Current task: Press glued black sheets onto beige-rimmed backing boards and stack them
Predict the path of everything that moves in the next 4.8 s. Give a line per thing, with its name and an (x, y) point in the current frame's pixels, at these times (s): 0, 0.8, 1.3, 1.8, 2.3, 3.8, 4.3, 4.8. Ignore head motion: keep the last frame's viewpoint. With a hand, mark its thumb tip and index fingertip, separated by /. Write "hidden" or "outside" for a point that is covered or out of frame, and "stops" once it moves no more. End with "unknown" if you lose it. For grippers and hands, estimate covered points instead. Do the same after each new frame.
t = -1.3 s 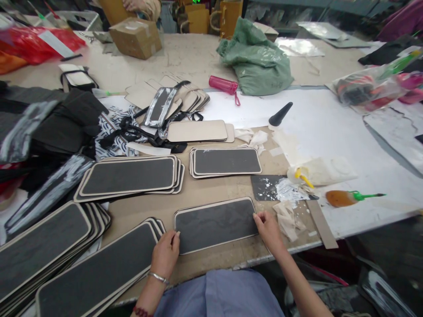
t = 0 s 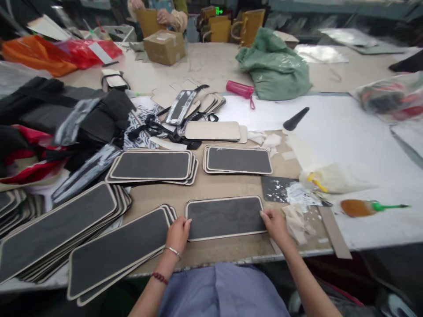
left hand: (189, 220)/(189, 228) (190, 220)/(190, 228) (190, 220)/(189, 227) (201, 218)/(204, 207) (211, 220)/(207, 203) (210, 220)/(204, 203) (209, 220)/(204, 201) (231, 224)/(228, 206)
right hand: (263, 212)/(266, 218) (264, 212)/(267, 218) (262, 212)/(267, 218) (263, 212)/(266, 218) (264, 212)/(267, 218) (234, 210)/(235, 195) stops

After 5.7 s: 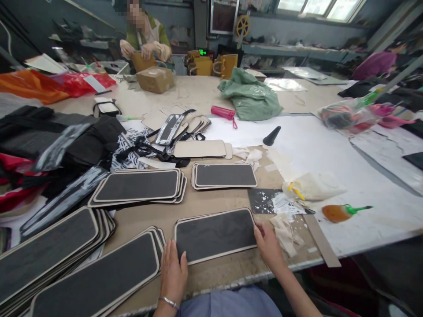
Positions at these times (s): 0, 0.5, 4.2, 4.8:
black glued sheet: (215, 235) (220, 234) (236, 222) (225, 201)
beige backing board: (215, 236) (220, 235) (236, 223) (225, 202)
left hand: (181, 252)/(175, 236) (183, 253)/(176, 239) (197, 221)/(201, 220) (198, 194)/(196, 198)

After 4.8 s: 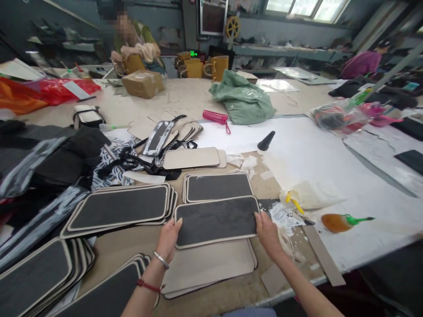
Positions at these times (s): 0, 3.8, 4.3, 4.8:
black glued sheet: (217, 221) (227, 185) stops
beige backing board: (217, 222) (227, 186) stops
black glued sheet: (159, 138) (105, 150) (110, 200) (248, 235)
left hand: (186, 218)/(185, 220) (50, 196)/(33, 186) (60, 238)/(53, 232) unknown
right hand: (257, 213)/(257, 222) (96, 146)/(117, 158) (111, 184)/(133, 206) (237, 227)/(232, 225)

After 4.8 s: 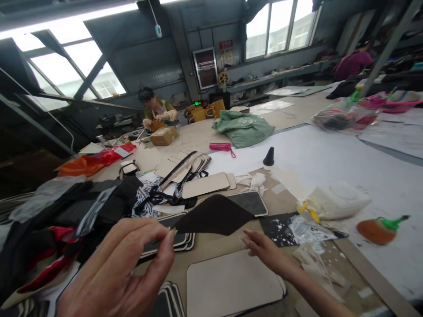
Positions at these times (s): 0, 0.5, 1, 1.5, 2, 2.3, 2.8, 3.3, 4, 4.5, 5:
black glued sheet: (215, 216) (210, 220) (230, 282) (232, 279) (227, 280) (229, 281) (230, 283) (231, 282) (232, 279) (232, 280) (228, 280)
left hand: (167, 238)/(165, 236) (157, 243)/(153, 242) (186, 301)/(188, 309) (186, 299)/(188, 307) (188, 298)/(188, 306) (188, 299)/(188, 307) (187, 300)/(187, 307) (187, 301)/(188, 306) (209, 287)/(204, 275) (218, 283)/(211, 264) (224, 288)/(214, 264)
right hand: (243, 237)/(242, 239) (256, 234)/(260, 243) (272, 272)/(277, 279) (270, 272)/(275, 279) (271, 272)/(273, 278) (271, 273)/(274, 279) (269, 274)/(274, 279) (269, 273)/(274, 279) (272, 272)/(273, 277) (272, 272)/(273, 277) (232, 275)/(230, 255)

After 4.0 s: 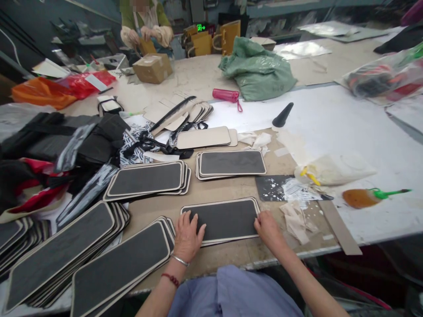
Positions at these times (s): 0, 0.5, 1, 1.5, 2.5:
black glued sheet: (221, 220) (222, 220) (218, 219) (217, 211) (221, 223)
left hand: (201, 224)/(197, 215) (209, 221)/(204, 208) (213, 225)/(207, 208) (214, 226)/(203, 205) (189, 222)/(187, 227)
right hand: (258, 218)/(257, 221) (258, 218)/(257, 221) (223, 218)/(224, 203) (236, 213)/(236, 195) (263, 219)/(254, 210)

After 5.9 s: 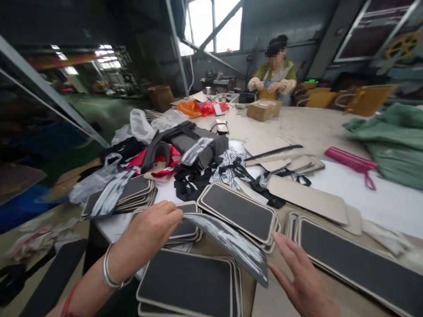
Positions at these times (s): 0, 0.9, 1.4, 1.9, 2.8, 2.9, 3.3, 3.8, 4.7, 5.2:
black glued sheet: (228, 242) outside outside outside outside outside outside outside outside outside
left hand: (176, 218)/(173, 229) (297, 305)/(299, 305) outside/(254, 303) outside/(261, 309) outside/(264, 308) outside/(264, 308) outside/(264, 307) outside/(262, 306) outside/(266, 315) outside/(283, 309)

